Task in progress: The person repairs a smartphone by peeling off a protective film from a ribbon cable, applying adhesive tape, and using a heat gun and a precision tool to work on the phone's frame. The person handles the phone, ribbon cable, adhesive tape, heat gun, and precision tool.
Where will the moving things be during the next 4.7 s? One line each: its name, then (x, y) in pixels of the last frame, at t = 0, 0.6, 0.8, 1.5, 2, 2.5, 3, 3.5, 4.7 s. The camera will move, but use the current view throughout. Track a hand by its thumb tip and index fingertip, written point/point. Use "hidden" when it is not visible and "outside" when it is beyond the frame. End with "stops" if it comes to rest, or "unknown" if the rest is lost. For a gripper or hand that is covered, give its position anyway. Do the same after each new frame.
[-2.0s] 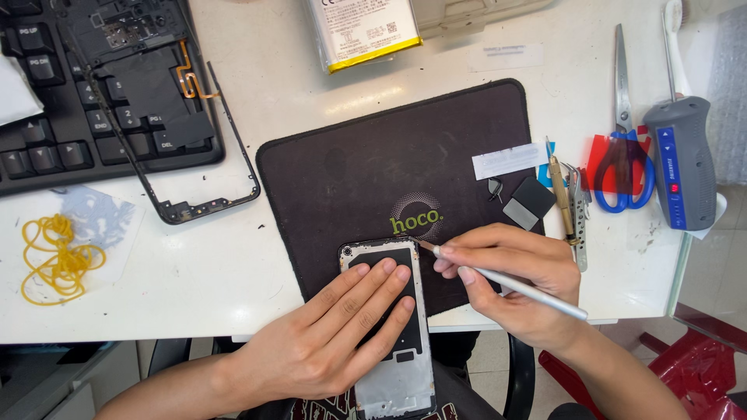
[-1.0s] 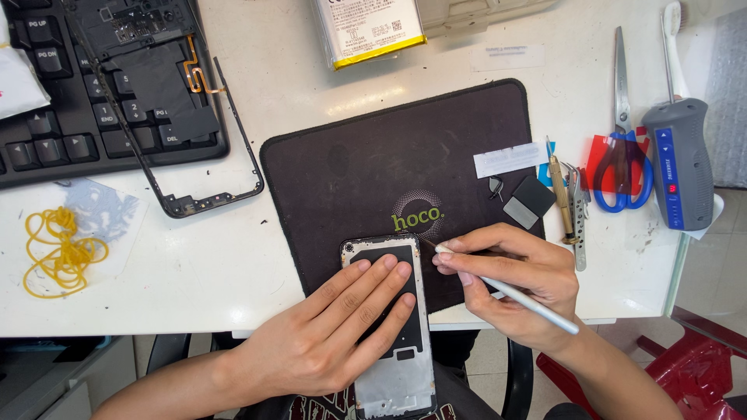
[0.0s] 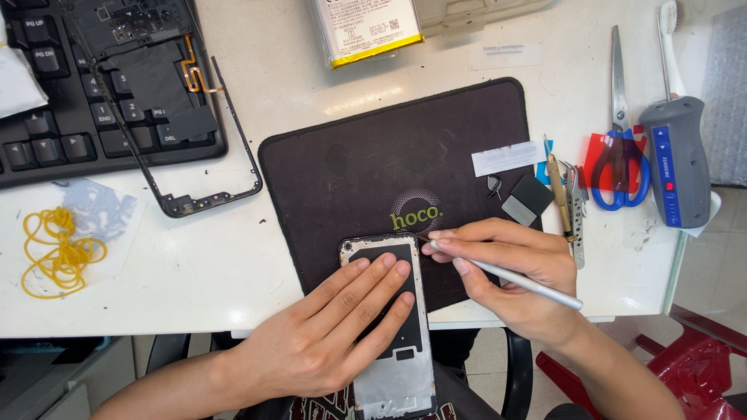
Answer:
silver precision craft knife: (500, 272) (500, 279) (498, 274) (498, 277) (503, 270) (505, 259) (501, 260) (564, 258) (436, 268)
right hand: (458, 259)/(441, 240) (457, 262)/(442, 242) (455, 262)/(438, 243) (458, 264)/(442, 246) (461, 258)/(444, 239) (461, 254)/(445, 236) (458, 257)/(440, 237) (573, 256)/(491, 240) (424, 233)/(407, 225)

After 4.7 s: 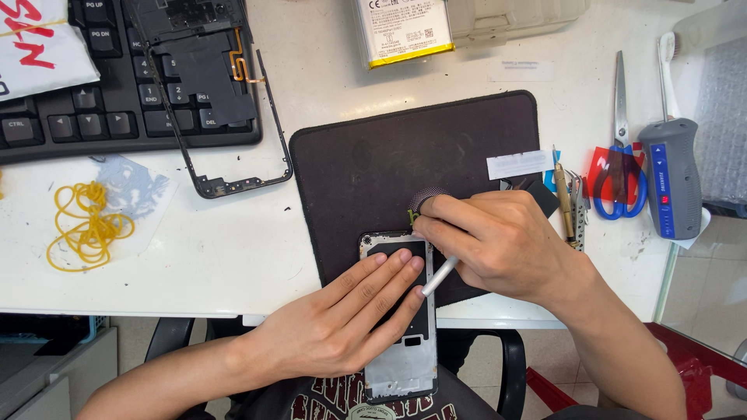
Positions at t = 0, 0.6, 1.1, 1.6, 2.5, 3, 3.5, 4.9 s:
silver and black phone frame: (398, 315) (398, 315) (398, 315) (398, 315) (399, 315) (404, 319) (416, 312) (414, 296)
silver precision craft knife: (449, 265) (465, 253) (476, 242) (481, 236) (460, 252) (607, 291) (534, 296) (433, 287)
left hand: (394, 322)/(413, 287) (391, 323)/(411, 290) (392, 325)/(413, 287) (391, 326)/(414, 287) (392, 322)/(414, 290) (395, 339)/(416, 304) (402, 335)/(425, 303) (414, 314)/(428, 288)
right hand: (439, 231)/(424, 223) (422, 236)/(431, 224) (426, 232)/(439, 224) (430, 224)/(437, 205) (419, 238)/(427, 225) (673, 314)/(550, 249) (559, 296)/(514, 276) (442, 288)/(446, 275)

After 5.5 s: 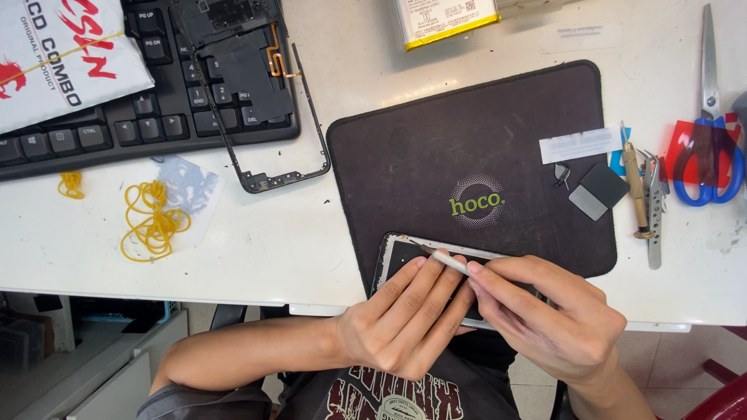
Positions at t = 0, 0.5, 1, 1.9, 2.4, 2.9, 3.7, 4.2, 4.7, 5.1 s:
left hand: (467, 313)/(467, 278) (464, 315)/(464, 280) (465, 318)/(461, 282) (464, 314)/(459, 280) (462, 308)/(456, 280) (459, 307)/(454, 280) (458, 305)/(450, 281) (455, 306)/(450, 284) (464, 313)/(457, 282) (460, 315)/(458, 282)
right hand: (476, 278)/(481, 263) (469, 271)/(474, 258) (470, 274)/(473, 260) (459, 276)/(466, 259) (463, 278)/(467, 263) (460, 280)/(463, 264) (455, 278)/(459, 262) (455, 278)/(458, 261) (459, 275)/(462, 260) (459, 270)/(458, 254)

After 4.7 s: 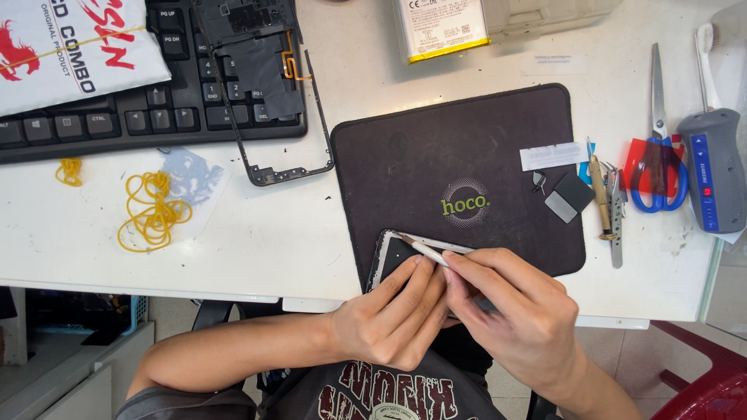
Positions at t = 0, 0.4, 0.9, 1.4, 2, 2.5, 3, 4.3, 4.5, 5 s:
silver precision craft knife: (462, 270) (461, 260) (460, 258) (460, 257) (463, 258) (461, 257) (462, 257) (399, 248) (394, 241) (398, 220)
right hand: (448, 268)/(452, 253) (448, 264)/(448, 248) (443, 256)/(442, 243) (446, 257)/(445, 244) (451, 260)/(450, 248) (450, 258)/(449, 246) (449, 256)/(448, 244) (397, 244)/(390, 230) (389, 241)/(386, 227) (385, 232)/(386, 222)

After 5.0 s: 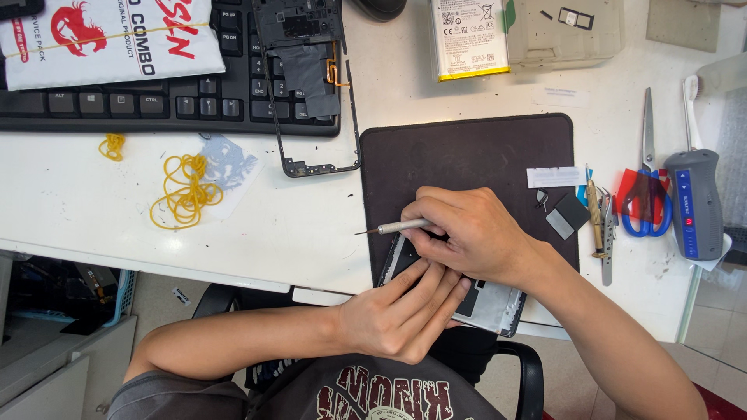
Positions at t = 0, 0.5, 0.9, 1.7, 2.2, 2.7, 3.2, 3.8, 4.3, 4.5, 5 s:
silver and black phone frame: (454, 283) (451, 284) (454, 287) (461, 347) (445, 344) (440, 341) stops
silver precision craft knife: (420, 223) (431, 220) (456, 212) (515, 212) (605, 300) (526, 330) (520, 331) (520, 333) (522, 331) (523, 327) (522, 319)
left hand: (456, 307)/(461, 279) (457, 310)/(461, 279) (450, 310)/(463, 280) (432, 349)/(440, 330) (425, 335)/(442, 317) (419, 336)/(440, 316) (421, 336)/(440, 319) (418, 337)/(439, 318) stops
right hand: (407, 233)/(410, 224) (407, 237)/(407, 230) (433, 223)/(438, 228) (489, 215)/(484, 197) (574, 321)/(569, 288) (495, 309)/(499, 294) (483, 304)/(494, 294) (483, 302)/(491, 292) (482, 304)/(489, 289) (483, 300)/(489, 288) (487, 297)/(488, 285)

